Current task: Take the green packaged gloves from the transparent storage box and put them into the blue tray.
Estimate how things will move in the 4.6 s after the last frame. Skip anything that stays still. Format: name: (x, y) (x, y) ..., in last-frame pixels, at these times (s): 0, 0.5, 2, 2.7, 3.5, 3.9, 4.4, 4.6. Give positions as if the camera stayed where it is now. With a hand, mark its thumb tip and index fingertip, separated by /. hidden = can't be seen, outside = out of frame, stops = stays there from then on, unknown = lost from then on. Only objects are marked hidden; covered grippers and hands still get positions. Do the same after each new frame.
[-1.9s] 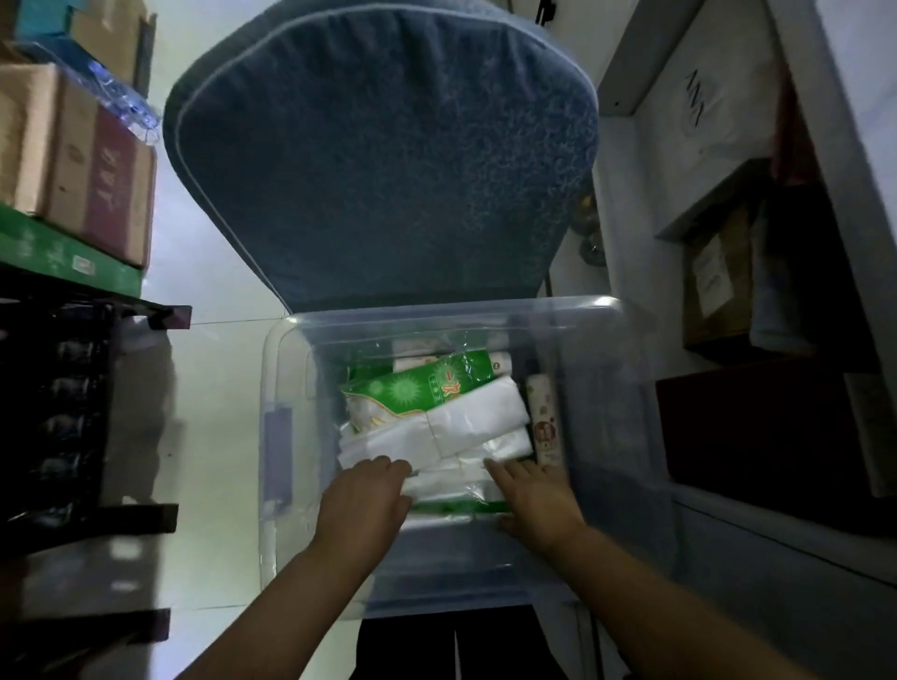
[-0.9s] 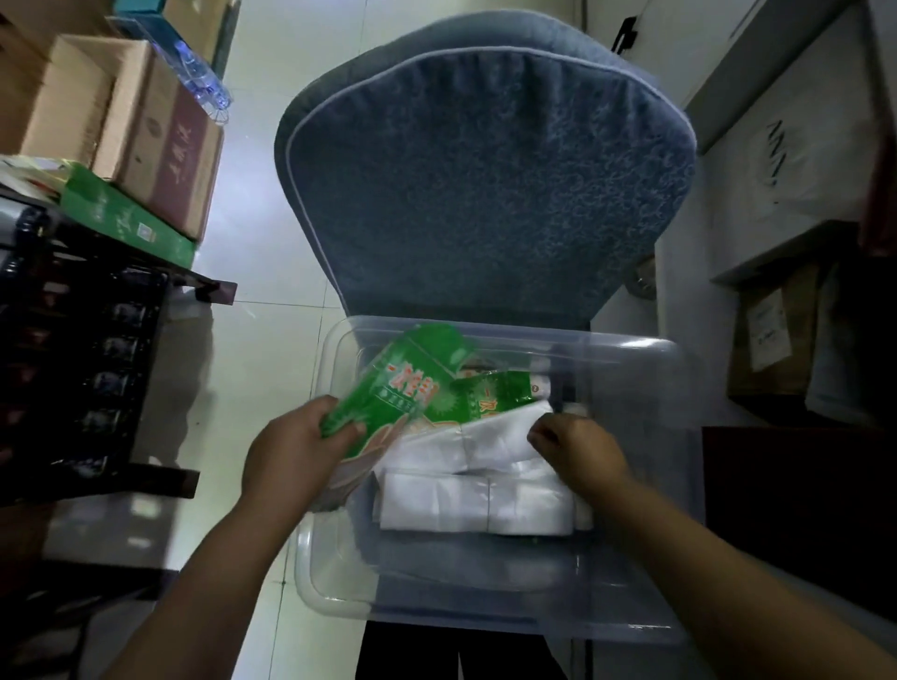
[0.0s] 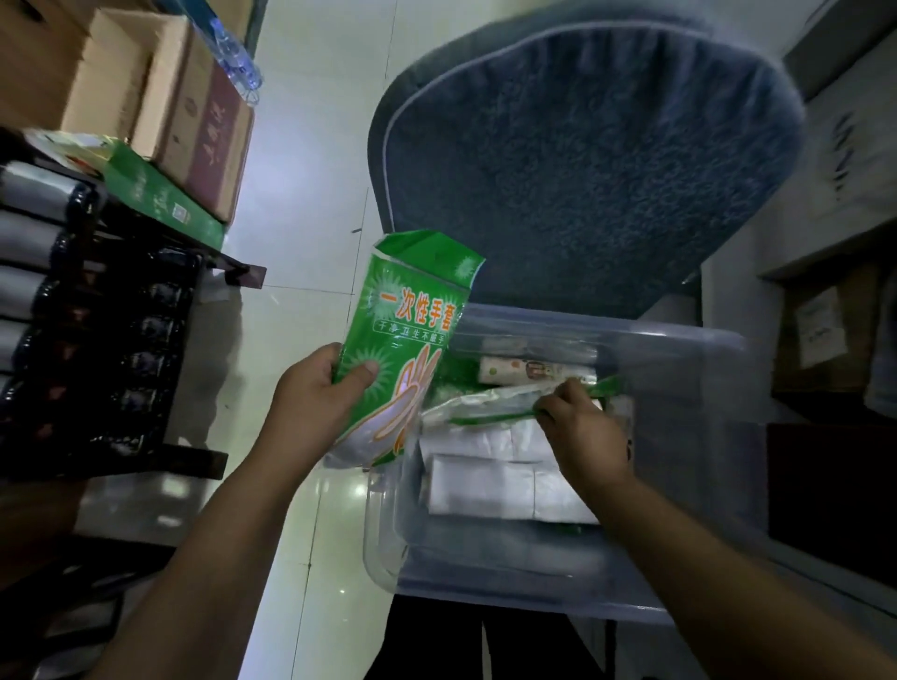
green glove packet: (402, 351) (594, 361) hidden hidden hidden hidden outside outside
green glove packet: (507, 404) (684, 390) hidden hidden hidden hidden hidden hidden
left hand: (370, 360)/(378, 364) (583, 355)/(604, 366) unknown
right hand: (545, 422)/(545, 421) (679, 392)/(677, 376) unknown

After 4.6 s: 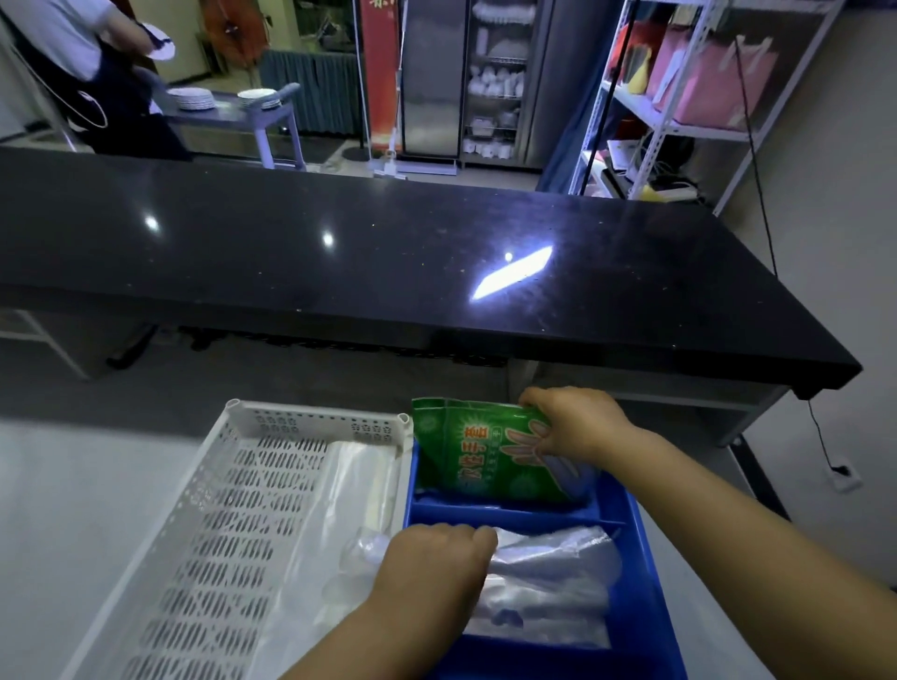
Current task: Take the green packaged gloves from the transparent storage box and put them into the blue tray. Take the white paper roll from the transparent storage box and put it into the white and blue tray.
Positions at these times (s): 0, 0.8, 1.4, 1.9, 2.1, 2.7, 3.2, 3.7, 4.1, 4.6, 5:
green glove packet: (498, 449) (502, 439) (518, 436) stops
green glove packet: (498, 451) (503, 441) (518, 439) stops
loose clear plastic gloves: (493, 558) (516, 513) (514, 495) (519, 497) (525, 498) (514, 497) (503, 509) stops
left hand: (455, 633)/(462, 594) (505, 516)/(502, 502) (458, 488)/(473, 486) (479, 483)/(489, 481) (474, 484)/(482, 484) (443, 482)/(462, 477) (376, 496)/(387, 491) outside unknown
right hand: (534, 445)/(520, 403) (539, 442)/(530, 404) (591, 514)/(575, 501) (556, 500)/(553, 488) (590, 484)/(579, 472) (579, 480)/(563, 477) (569, 486)/(553, 490) (245, 625)/(220, 635) outside outside outside

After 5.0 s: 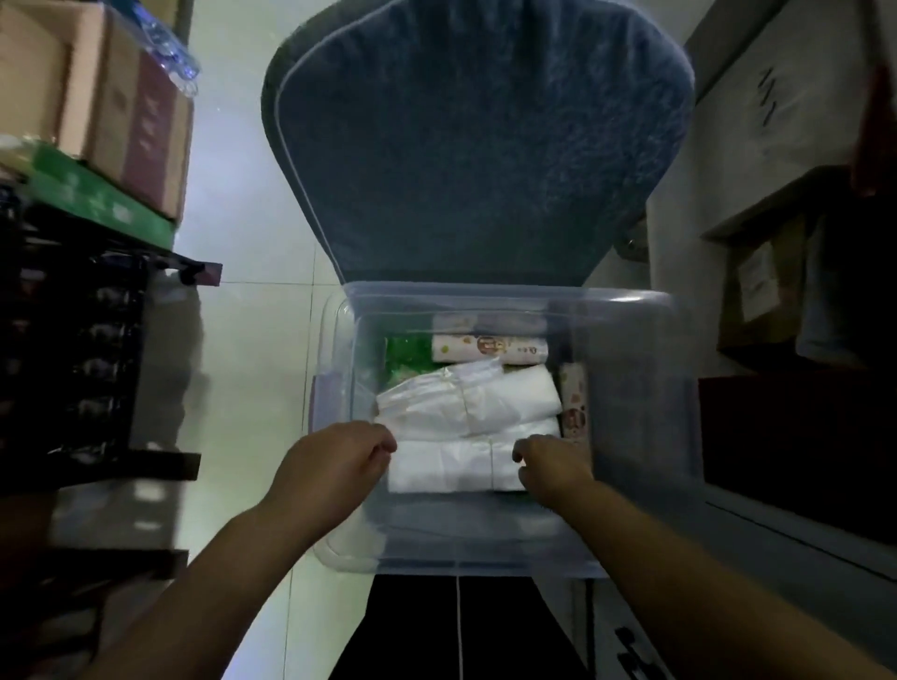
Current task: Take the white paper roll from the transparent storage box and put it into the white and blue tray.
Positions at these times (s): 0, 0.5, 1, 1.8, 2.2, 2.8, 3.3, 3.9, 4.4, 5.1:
banded bundle of white bags: (474, 464) (468, 472) (455, 448) (344, 371) (352, 375) outside hidden hidden hidden hidden
banded bundle of white bags: (472, 408) (472, 408) (472, 408) (467, 429) (502, 414) outside outside outside outside outside
left hand: (386, 444)/(399, 442) (399, 457)/(408, 450) (413, 452)/(421, 450) (307, 392)/(292, 402) (317, 394)/(299, 398) (888, 384)/(803, 401) unknown
right hand: (527, 464)/(517, 453) (489, 468)/(490, 463) (491, 453)/(486, 438) (470, 416)/(474, 399) (503, 422)/(515, 415) outside unknown

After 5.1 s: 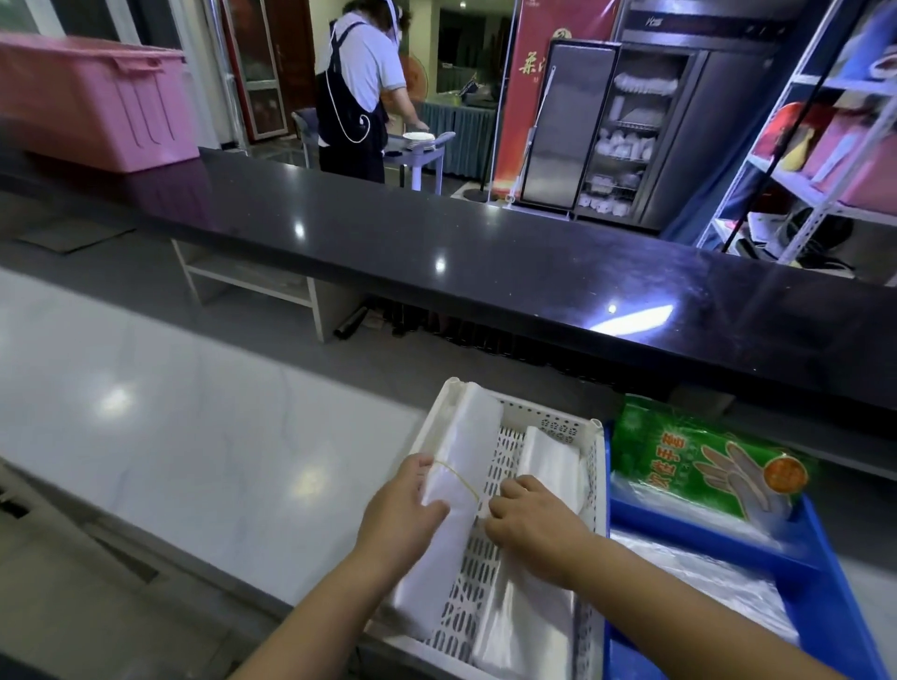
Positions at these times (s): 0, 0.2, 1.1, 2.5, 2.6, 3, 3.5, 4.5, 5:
banded bundle of white bags: (451, 498) (483, 511) (486, 510) hidden hidden hidden hidden hidden hidden
left hand: (441, 502)/(437, 458) (476, 517)/(480, 466) (514, 563)/(498, 559) outside outside outside outside outside outside
right hand: (508, 559)/(504, 552) (530, 558)/(521, 549) (533, 508)/(510, 482) outside outside outside outside outside outside

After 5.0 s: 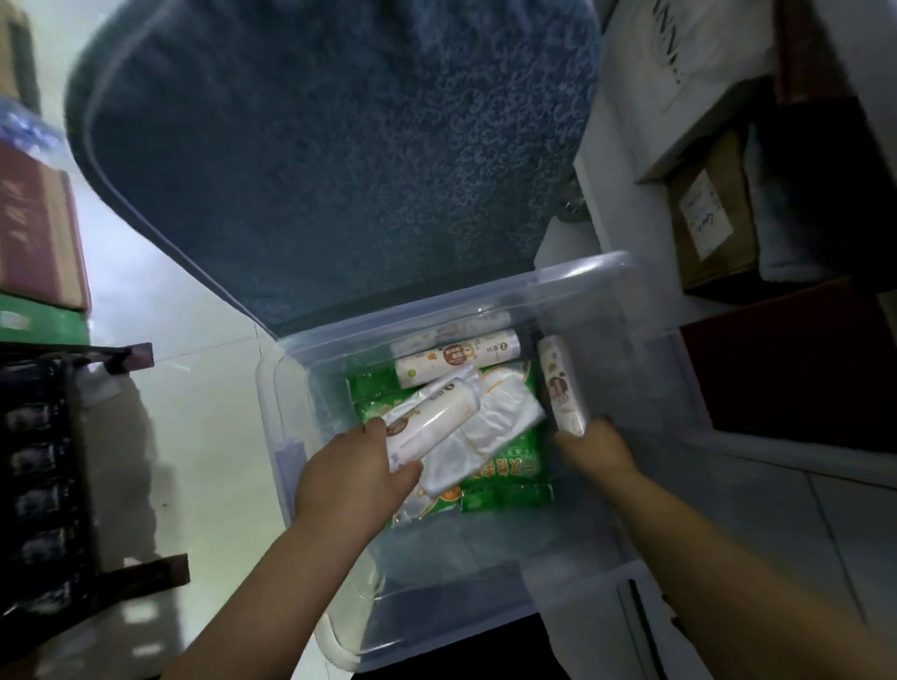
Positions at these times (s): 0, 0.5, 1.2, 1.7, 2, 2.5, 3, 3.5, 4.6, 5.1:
white roll with printed label: (425, 426) (534, 454) hidden hidden hidden hidden hidden hidden hidden hidden
white roll with printed label: (562, 387) outside hidden hidden hidden hidden hidden hidden hidden hidden
left hand: (418, 455)/(390, 428) (496, 480)/(465, 395) unknown
right hand: (556, 437)/(581, 431) (869, 629)/(857, 578) unknown

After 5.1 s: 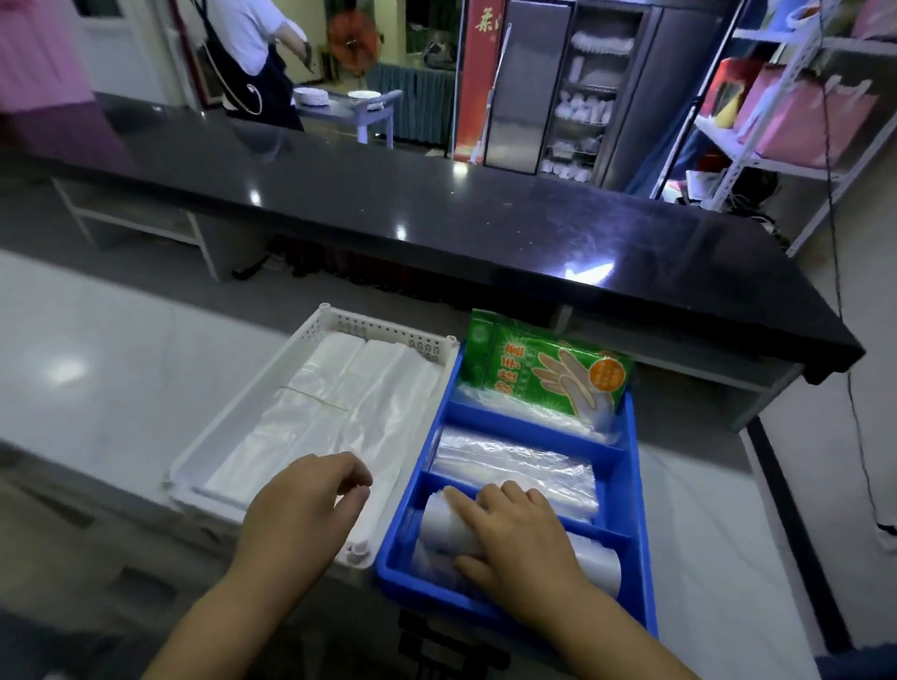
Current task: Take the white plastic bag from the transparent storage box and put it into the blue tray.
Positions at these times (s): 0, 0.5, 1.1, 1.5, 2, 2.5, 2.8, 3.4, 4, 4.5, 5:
plain roll of plastic film: (516, 545) (469, 561) hidden hidden hidden hidden hidden hidden hidden hidden hidden
left hand: (363, 487)/(370, 490) (15, 627)/(19, 627) outside outside outside outside outside outside outside outside outside
right hand: (456, 552)/(445, 484) (216, 592)/(209, 566) outside outside outside outside outside outside outside outside outside

